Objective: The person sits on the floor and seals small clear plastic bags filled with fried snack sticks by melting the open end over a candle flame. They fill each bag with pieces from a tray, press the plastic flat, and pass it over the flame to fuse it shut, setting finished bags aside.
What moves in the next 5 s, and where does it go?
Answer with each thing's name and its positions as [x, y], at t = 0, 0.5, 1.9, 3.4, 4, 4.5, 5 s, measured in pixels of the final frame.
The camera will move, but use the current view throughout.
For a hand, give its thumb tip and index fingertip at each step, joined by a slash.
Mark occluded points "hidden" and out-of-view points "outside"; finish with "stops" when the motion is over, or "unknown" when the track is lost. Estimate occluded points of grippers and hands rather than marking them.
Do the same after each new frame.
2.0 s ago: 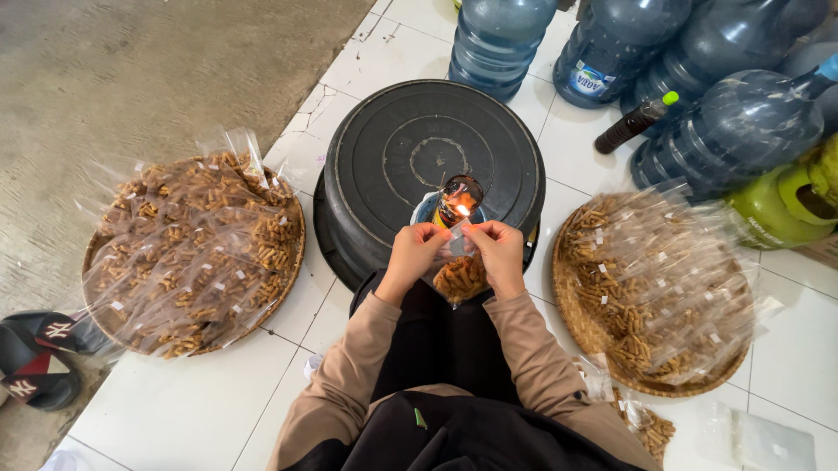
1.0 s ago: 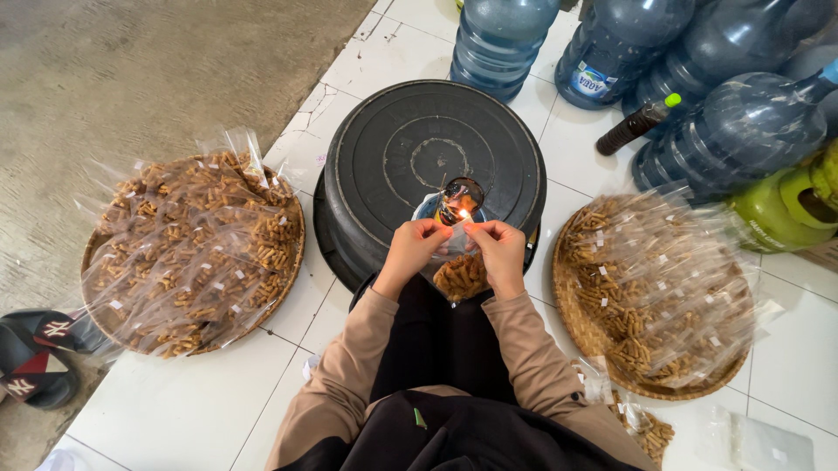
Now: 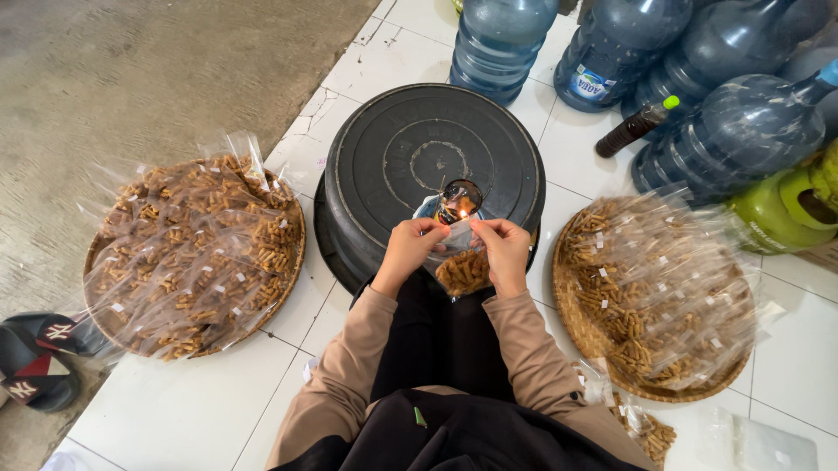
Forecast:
small clear plastic bag of snack sticks: [462, 262] [464, 254] [469, 252] [472, 252] [476, 251] [478, 251] [483, 251]
right hand: [475, 220]/[474, 222] [481, 213]/[481, 215] [488, 212]/[489, 216] [492, 211]/[493, 214] [498, 212]/[498, 215] [502, 209]/[502, 213] [506, 209]/[507, 213]

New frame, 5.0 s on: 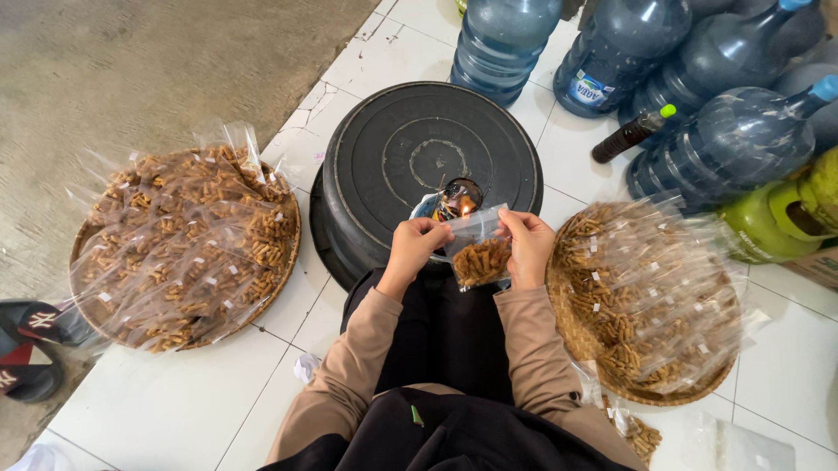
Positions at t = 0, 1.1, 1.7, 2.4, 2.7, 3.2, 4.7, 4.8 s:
small clear plastic bag of snack sticks: [481, 250] [487, 248] [490, 245] [493, 247] [496, 247] [499, 247] stops
left hand: [447, 226]/[448, 232] [452, 221]/[454, 226] [454, 221]/[459, 227] [455, 220]/[462, 225] [457, 221]/[463, 225] stops
right hand: [504, 208]/[504, 212] [513, 204]/[513, 207] [517, 203]/[518, 206] [521, 205]/[523, 208] [524, 205]/[526, 208] [529, 207]/[529, 211] [535, 210]/[537, 212] [535, 209]/[536, 212]

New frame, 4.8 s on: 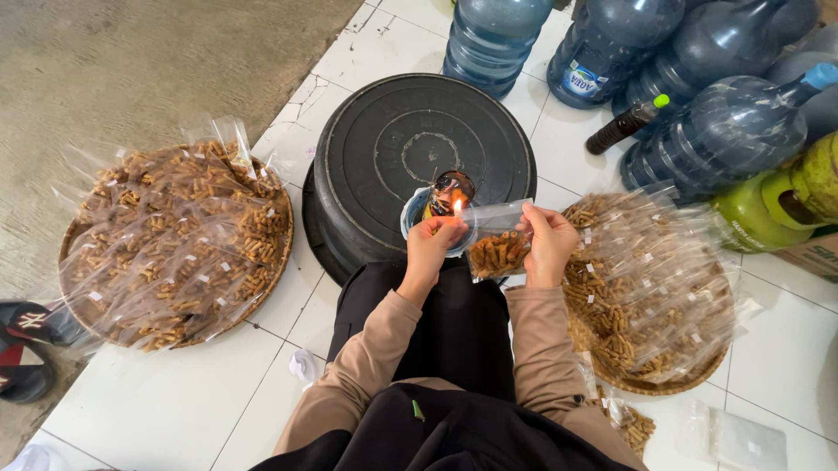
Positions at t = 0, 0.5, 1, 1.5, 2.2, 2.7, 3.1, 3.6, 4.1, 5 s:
small clear plastic bag of snack sticks: [498, 242] [489, 245] [478, 245] [467, 245] [456, 249] [439, 259] [439, 283] [437, 281] [438, 286] [460, 317]
left hand: [455, 217]/[462, 219] [446, 223]/[452, 224] [436, 223]/[443, 224] [421, 224]/[430, 227] [411, 230]/[419, 233] [392, 237]/[400, 238] [408, 266]/[409, 263] [408, 274]/[407, 275] [409, 274]/[408, 276] [458, 292]/[454, 289]
right hand: [529, 203]/[530, 206] [518, 205]/[519, 209] [506, 202]/[508, 207] [491, 202]/[492, 205] [477, 202]/[479, 207] [465, 219]/[465, 221] [475, 259]/[480, 259] [483, 300]/[552, 285] [468, 281]/[486, 252] [467, 307]/[473, 274]

